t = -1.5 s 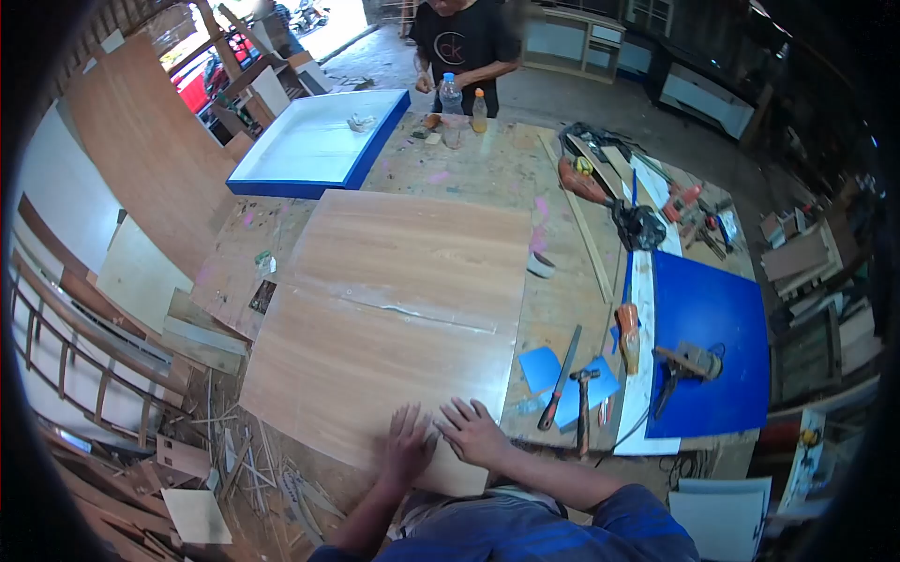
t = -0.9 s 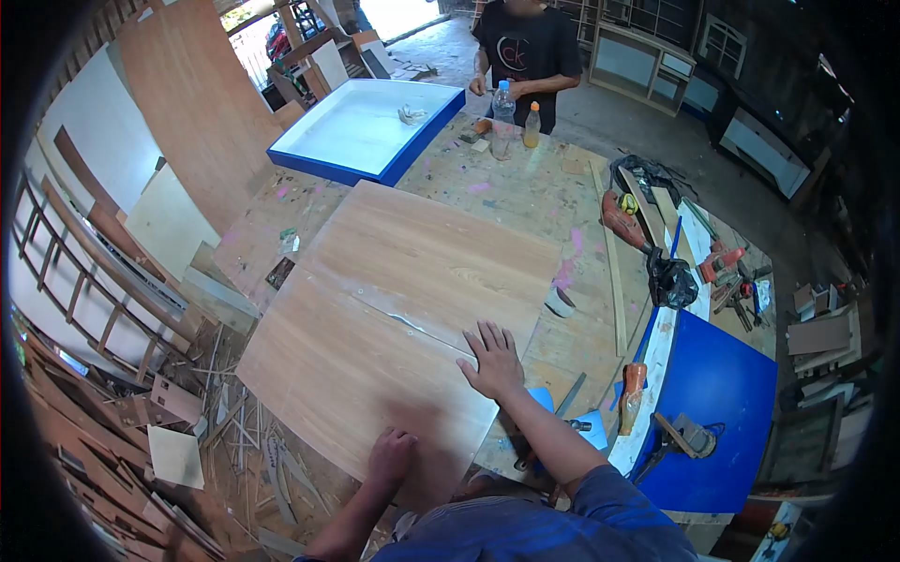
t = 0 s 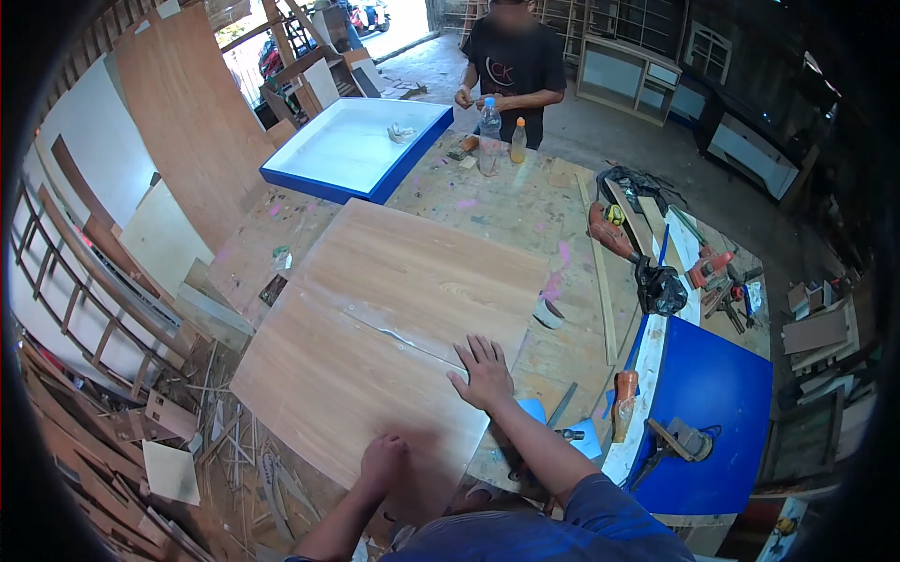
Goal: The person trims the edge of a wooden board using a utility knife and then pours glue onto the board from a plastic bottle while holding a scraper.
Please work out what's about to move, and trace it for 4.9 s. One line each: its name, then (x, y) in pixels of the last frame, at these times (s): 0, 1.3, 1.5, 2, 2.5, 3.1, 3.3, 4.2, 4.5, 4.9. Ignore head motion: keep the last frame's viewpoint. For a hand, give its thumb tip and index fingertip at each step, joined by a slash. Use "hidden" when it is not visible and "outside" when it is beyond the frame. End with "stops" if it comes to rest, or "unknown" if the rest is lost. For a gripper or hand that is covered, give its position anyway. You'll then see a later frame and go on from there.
clear plastic bottle of yellow glue with orange cap: (517, 142) (517, 142) (517, 142) (517, 142) (488, 124) (515, 330) (551, 363) (501, 435) (470, 438) (475, 428)
plastic bottle with orange label: (624, 403) (624, 403) (624, 403) (624, 403) (624, 403) (624, 403) (624, 403) (624, 403) (624, 403) (641, 389)
left hand: (406, 456)/(401, 456) (449, 426)/(417, 389) (447, 425)/(415, 389) (452, 423)/(419, 385) (454, 423)/(420, 385) (450, 424)/(418, 388) (449, 426)/(419, 391) (465, 432)/(460, 411) (429, 412)/(439, 406) (433, 408)/(441, 401)
right hand: (451, 374)/(459, 343) (452, 364)/(467, 337) (477, 309)/(495, 292) (496, 150)/(524, 136) (485, 167)/(502, 161) (521, 327)/(540, 304) (536, 342)/(553, 319) (460, 418)/(469, 401) (564, 395)/(576, 400) (603, 401)/(608, 405)

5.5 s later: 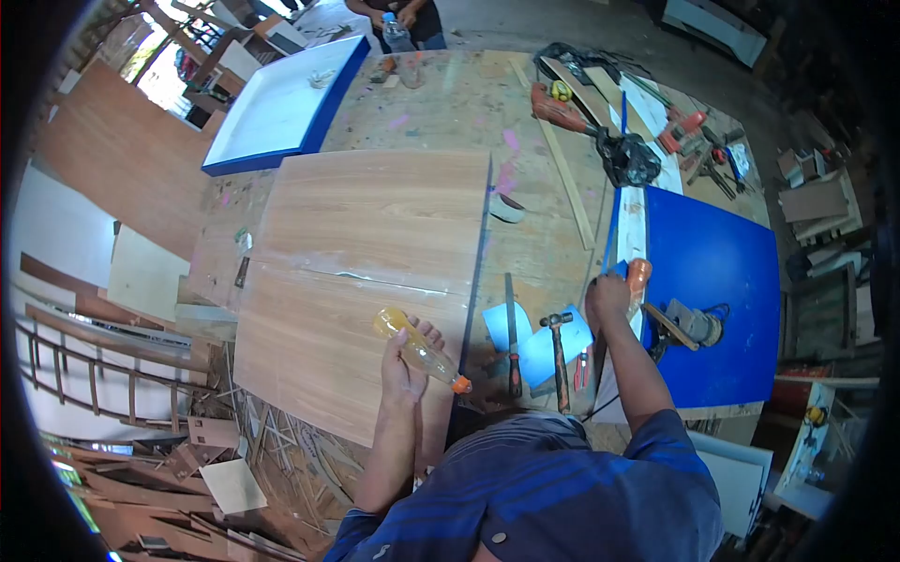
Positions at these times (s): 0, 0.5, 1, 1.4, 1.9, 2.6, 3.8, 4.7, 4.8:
clear plastic bottle of yellow glue with orange cap: (419, 350) (407, 355) (351, 341) (365, 339) (306, 318) (299, 308) (332, 377) (353, 372) (354, 363)
narrow blue rectangular scraper: (619, 271) (583, 280) (510, 296) (494, 316) (424, 347) (427, 326) (452, 335) stops
left hand: (402, 331)/(413, 322) (391, 332)/(406, 321) (338, 316)/(349, 300) (332, 313)/(352, 295) (270, 305)/(302, 273) (349, 301)/(312, 271) (386, 358)/(354, 348) (390, 354)/(371, 342) (388, 352)/(371, 340)
right hand: (597, 291)/(602, 282) (601, 275)/(597, 263) (503, 282)/(509, 284) (495, 288)/(493, 290) (444, 321)/(436, 316) (442, 330)/(436, 315) (469, 328)/(463, 317) stops

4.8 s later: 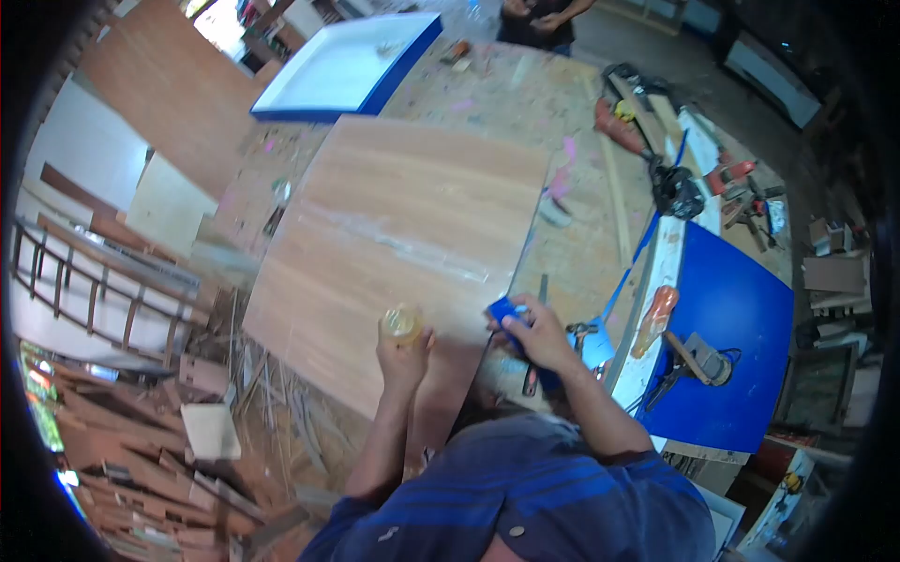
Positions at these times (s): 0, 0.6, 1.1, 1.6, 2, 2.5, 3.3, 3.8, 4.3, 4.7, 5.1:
clear plastic bottle of yellow glue with orange cap: (404, 326) (381, 327) (377, 327) (367, 330) (360, 326) (351, 331) (371, 310) (369, 298) (358, 284) stops
narrow blue rectangular scraper: (506, 319) (506, 322) (489, 326) (466, 340) (471, 352) (457, 336) (464, 334) (582, 264) (560, 255) (597, 200) (593, 156)
left hand: (425, 325)/(408, 310) (404, 319)/(386, 308) (397, 319)/(387, 308) (377, 321)/(370, 311) (360, 319)/(353, 304) (307, 318)/(330, 308) (341, 291)/(354, 288) (340, 282)/(357, 285) (361, 261)/(337, 270) (548, 196)/(539, 165) (558, 184)/(550, 150)
right hand: (506, 319)/(503, 306) (502, 319)/(499, 309) (484, 331)/(477, 318) (474, 348)/(455, 344) (468, 364)/(463, 352) (456, 340)/(452, 330) (463, 336)/(456, 323) (583, 255)/(576, 246) (561, 247)/(556, 241) (598, 191)/(594, 187) (592, 150)/(591, 148)

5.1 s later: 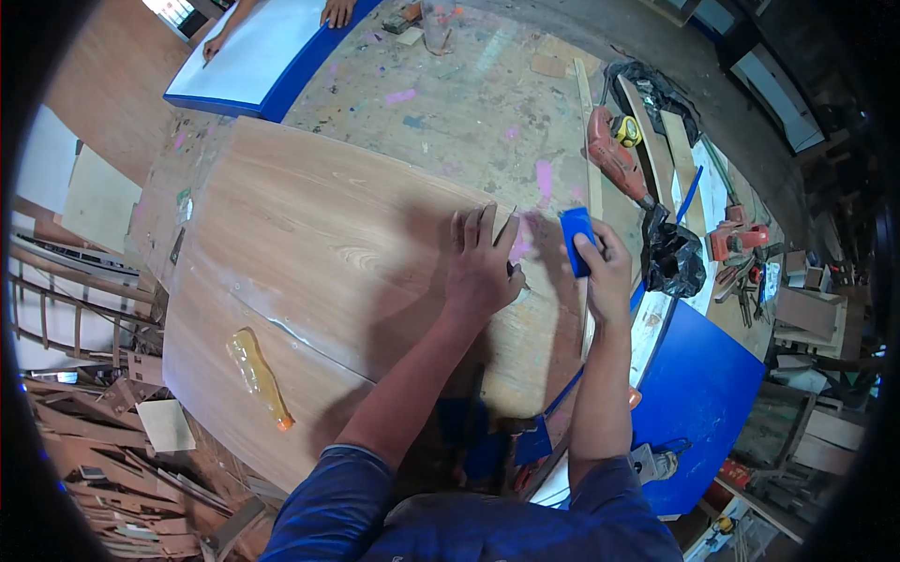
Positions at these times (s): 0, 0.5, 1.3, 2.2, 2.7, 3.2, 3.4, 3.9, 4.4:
narrow blue rectangular scraper: (578, 240) (538, 196) (515, 206) (516, 211) (543, 190) (541, 213) (540, 212) (526, 221) (518, 218)
left hand: (515, 267)/(513, 214) (512, 268)/(509, 215) (504, 271)/(507, 226) (508, 267)/(498, 239) (509, 267)/(508, 223) stops
right hand: (579, 234)/(578, 220) (552, 199)/(532, 189) (527, 203)/(511, 208) (529, 203)/(520, 203) (550, 198)/(540, 184) (543, 206)/(540, 199) (540, 205)/(537, 201) (529, 205)/(532, 207) (515, 199)/(515, 204)

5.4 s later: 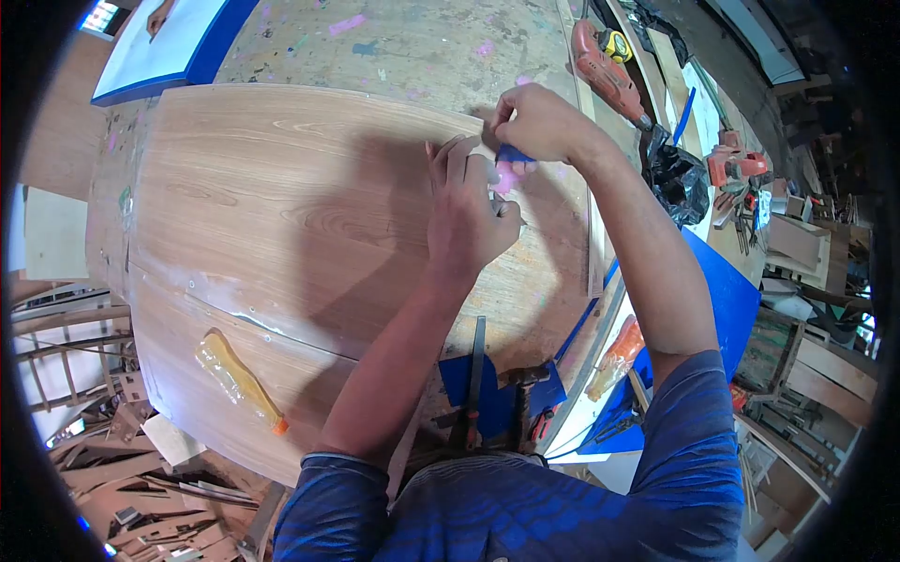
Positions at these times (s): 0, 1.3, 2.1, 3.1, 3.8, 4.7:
narrow blue rectangular scraper: (513, 153) (553, 126) (552, 187) (558, 201) stops
left hand: (499, 200)/(490, 169) (498, 197)/(462, 121) (502, 195)/(478, 120) (271, 472)/(268, 464) (252, 457)/(221, 442) (168, 403)/(146, 386)
right hand: (503, 135)/(504, 133) (558, 113)/(553, 94) (558, 199)/(566, 178) (342, 369)/(334, 323) (392, 434)/(395, 416) (428, 488)/(453, 480)

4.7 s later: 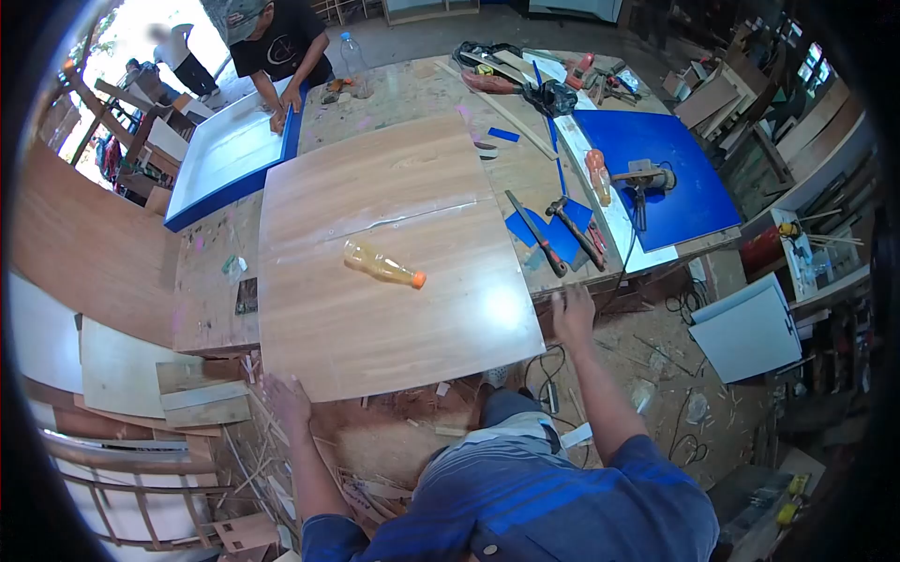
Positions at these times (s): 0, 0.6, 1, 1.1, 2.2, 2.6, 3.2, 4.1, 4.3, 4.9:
square blue scraper with dark grey back: (525, 226) (525, 226) (517, 221) (518, 214) (535, 344) (530, 331) (546, 329) (529, 301) (507, 265) (524, 263)
left hand: (294, 378)/(267, 373) (289, 374)/(264, 374) (288, 373)/(263, 375) (289, 375)/(264, 376) (528, 346)/(532, 351) (520, 327)/(529, 329) (540, 323)/(545, 325) (525, 288)/(529, 292) (502, 253)/(510, 253) (520, 262)/(534, 251)
right hand: (554, 297)/(565, 280) (548, 226)/(553, 216) (527, 228)/(530, 209) (526, 223)/(529, 210) (563, 338)/(557, 345) (623, 351)/(621, 344) (601, 323)/(593, 319) (564, 281)/(556, 294) (543, 336)/(543, 348) (559, 274)/(544, 284)

